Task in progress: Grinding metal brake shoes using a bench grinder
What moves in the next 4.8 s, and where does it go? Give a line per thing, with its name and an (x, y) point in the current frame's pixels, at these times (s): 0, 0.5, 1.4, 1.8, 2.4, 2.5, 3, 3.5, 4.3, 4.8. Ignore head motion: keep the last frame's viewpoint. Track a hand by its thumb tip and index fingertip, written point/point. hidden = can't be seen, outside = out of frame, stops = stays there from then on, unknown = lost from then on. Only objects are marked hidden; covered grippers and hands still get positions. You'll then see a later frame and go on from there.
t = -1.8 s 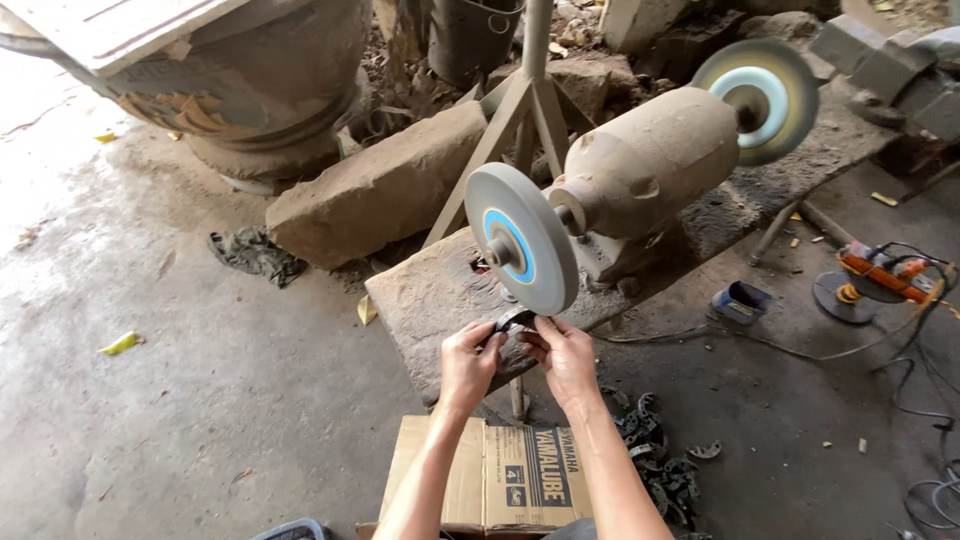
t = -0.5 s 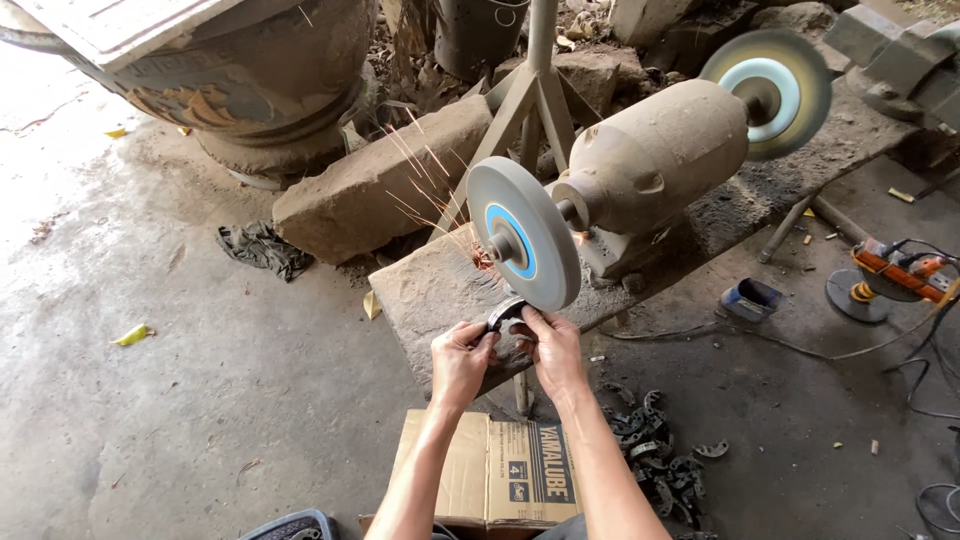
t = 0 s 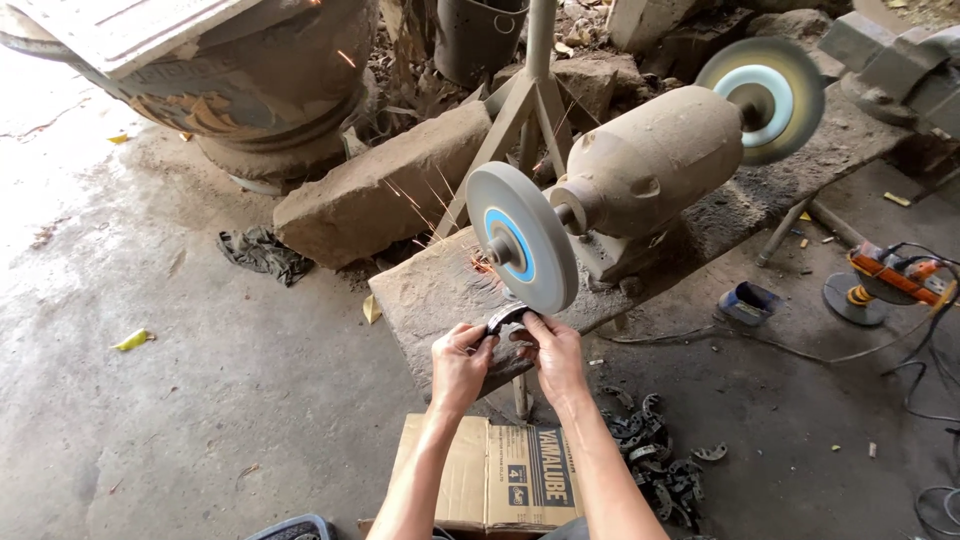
curved metal brake shoe with grooved face: (506, 315) (499, 317) (506, 315) (499, 317) (494, 314) (488, 317) (524, 315) (525, 320) (538, 313) (517, 319)
left hand: (494, 338)/(494, 326) (480, 341)/(482, 327) (493, 336)/(494, 322) (482, 341)/(484, 327) (478, 337)/(479, 322) (471, 336)/(473, 323) (515, 325)/(516, 315) (515, 322)/(515, 313) (521, 318)/(524, 318) (510, 343)/(514, 344)
right hand: (525, 314)/(521, 314) (514, 319)/(509, 314) (524, 308)/(519, 311) (516, 318)/(512, 315) (512, 314)/(507, 313) (506, 316)/(502, 312) (550, 314)/(543, 311) (550, 318)/(543, 317) (562, 317)/(554, 320) (537, 311)/(535, 310)

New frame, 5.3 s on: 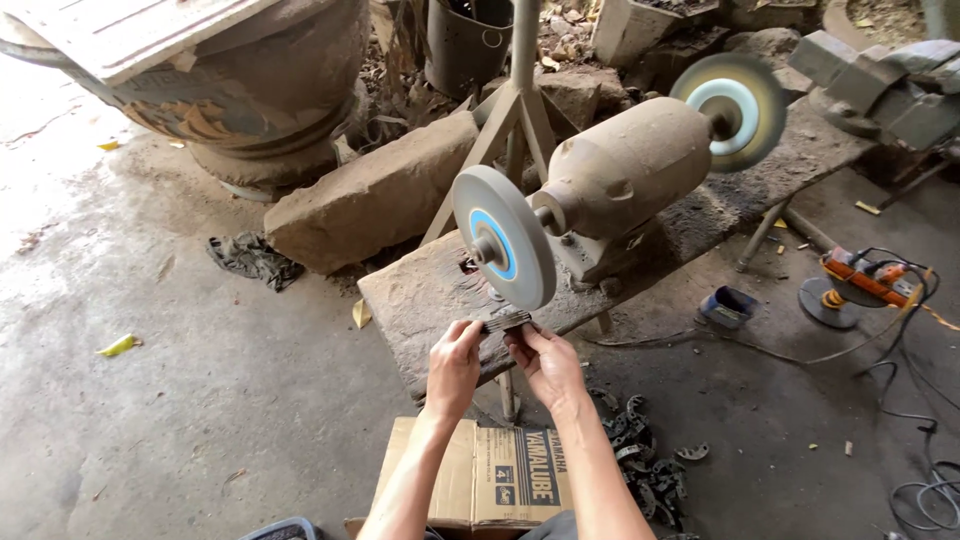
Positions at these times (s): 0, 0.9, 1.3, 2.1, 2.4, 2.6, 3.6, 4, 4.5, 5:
curved metal brake shoe with grooved face: (506, 321) (503, 317) (489, 318) (489, 313) (481, 314) (477, 320) (539, 314) (530, 320) (476, 383) outside
left hand: (479, 335)/(487, 325) (483, 330)/(487, 322) (472, 336)/(475, 330) (475, 335)/(478, 327) (468, 337)/(471, 329) (460, 337)/(461, 326) (519, 322)/(524, 323) (515, 323)/(521, 320) (468, 423)/(470, 409) outside
right hand: (525, 325)/(522, 323) (526, 316)/(525, 315) (512, 318)/(508, 316) (508, 311)/(508, 314) (503, 315)/(501, 317) (495, 322)/(495, 320) (553, 310)/(554, 314) (549, 311)/(553, 315) (484, 364)/(485, 366) outside

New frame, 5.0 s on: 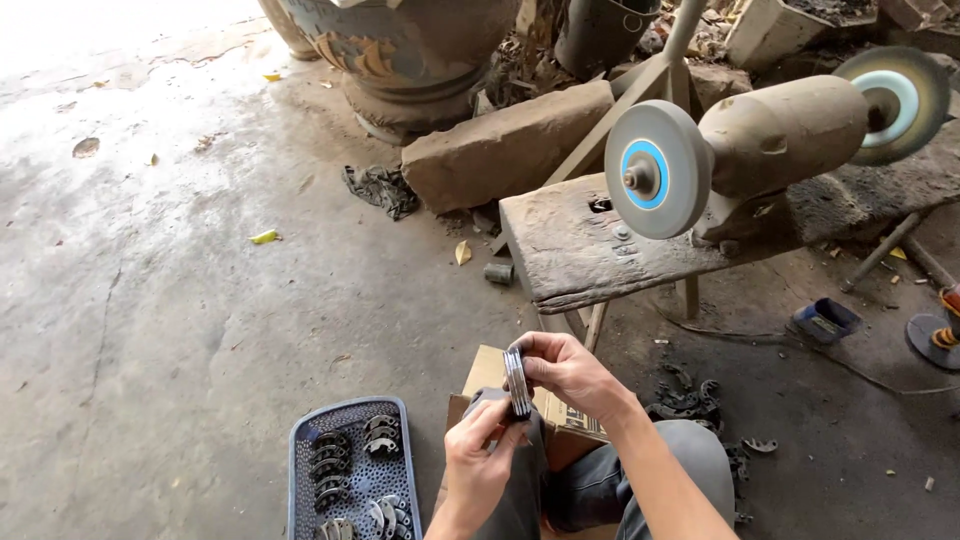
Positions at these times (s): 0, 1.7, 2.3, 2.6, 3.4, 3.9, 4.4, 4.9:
curved metal brake shoe with grooved face: (516, 382) (326, 521) (324, 515) (321, 490) hidden hidden hidden hidden
dark curved brake shoe: hidden hidden hidden hidden hidden (676, 403) (714, 339) (638, 304)
left hand: (521, 421)/(521, 401) (347, 514)/(340, 520) (342, 510)/(331, 521) (321, 476)/(307, 487) unknown
right hand: (522, 366)/(510, 355) (669, 341)/(662, 342) (634, 409)/(627, 408) (671, 460)/(664, 456) (693, 431)/(697, 433) (671, 397)/(681, 401) (732, 335)/(713, 331) (640, 321)/(625, 293)

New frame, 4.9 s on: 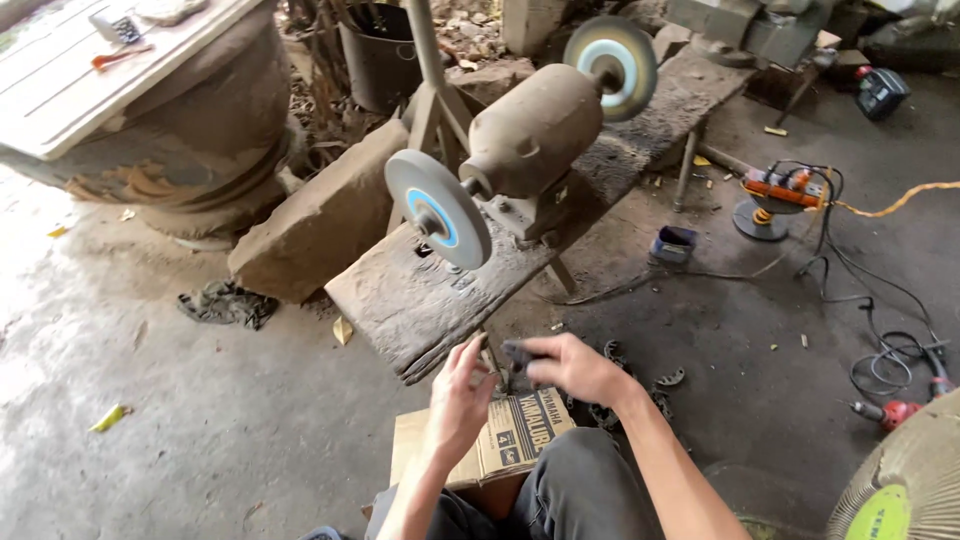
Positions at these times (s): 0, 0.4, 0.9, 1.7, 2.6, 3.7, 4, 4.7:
dark curved brake shoe: (518, 355) (506, 364) (603, 336) hidden hidden hidden hidden hidden
curved metal brake shoe with smooth face: hidden hidden hidden (644, 418) (570, 319) (462, 283) stops
left hand: (493, 376)/(484, 335) (487, 368)/(491, 351) (487, 384)/(481, 355) (477, 462)/(496, 428) (507, 398)/(494, 375) (457, 287)/(458, 288) (454, 283)/(450, 284) (455, 281)/(451, 280)
right hand: (526, 374)/(502, 348) (523, 381)/(501, 320) (594, 341)/(593, 331) (642, 421)/(650, 417) (562, 330)/(563, 327) (482, 277)/(481, 277) stops

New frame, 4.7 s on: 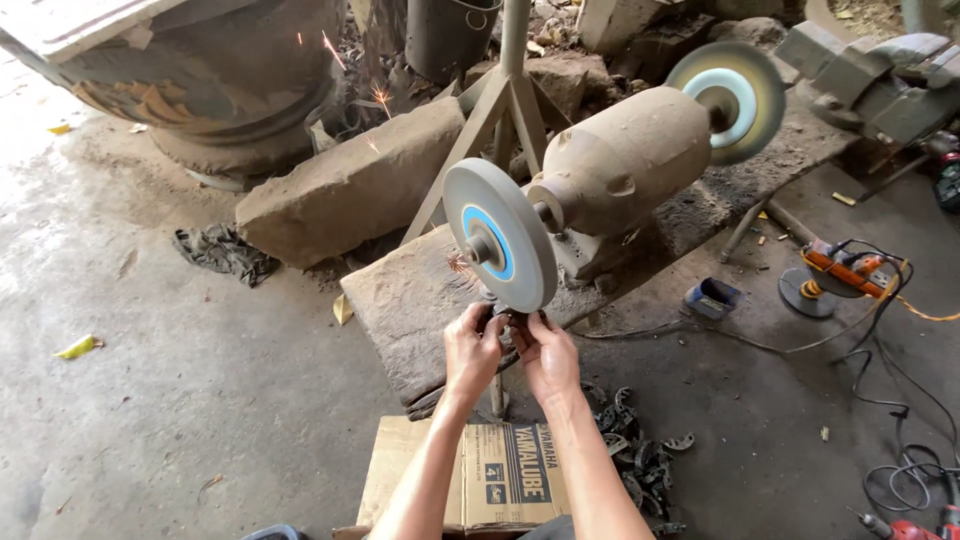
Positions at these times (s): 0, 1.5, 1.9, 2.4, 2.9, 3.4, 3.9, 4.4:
left hand: (503, 314)/(499, 312) (499, 322)/(496, 317) (505, 321)/(503, 317) (506, 317)/(505, 313) (498, 327)/(496, 320) (504, 325)/(502, 319) (476, 334)/(473, 320) (516, 324)/(514, 318)
right hand: (532, 306)/(527, 304) (525, 309)/(523, 303) (530, 309)/(530, 306) (534, 307)/(532, 304) (524, 308)/(521, 303) (530, 310)/(528, 305) (507, 315)/(503, 308) (543, 308)/(541, 307)

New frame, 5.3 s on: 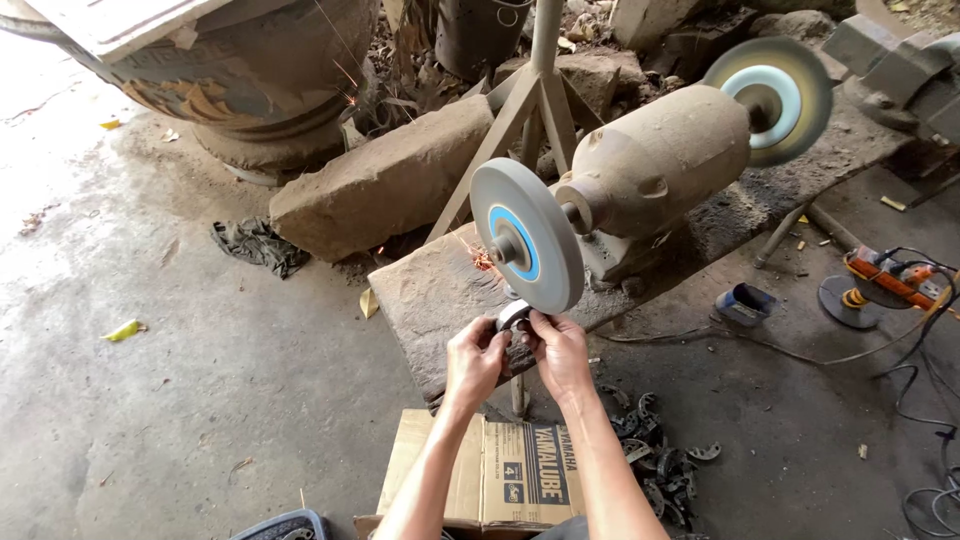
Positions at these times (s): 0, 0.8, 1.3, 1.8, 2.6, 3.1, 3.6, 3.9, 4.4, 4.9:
curved metal brake shoe with smooth face: (513, 314) (515, 315) (509, 316) (516, 315) (534, 316) (505, 319) (511, 315) (511, 312) (520, 306) (512, 314)
left hand: (505, 332)/(505, 324) (506, 335)/(504, 321) (502, 334)/(502, 322) (511, 332)/(509, 317) (532, 322)/(528, 310) (496, 346)/(495, 329) (501, 339)/(501, 325) (501, 336)/(500, 320) (511, 331)/(509, 318) (507, 338)/(505, 321)
right hand: (532, 312)/(529, 309) (531, 314)/(529, 307) (528, 315)/(525, 311) (538, 313)/(535, 307) (555, 309)/(554, 308) (521, 319)/(521, 315) (528, 314)/(528, 316) (528, 311)/(528, 312) (536, 307)/(536, 307) (532, 312)/(531, 313)

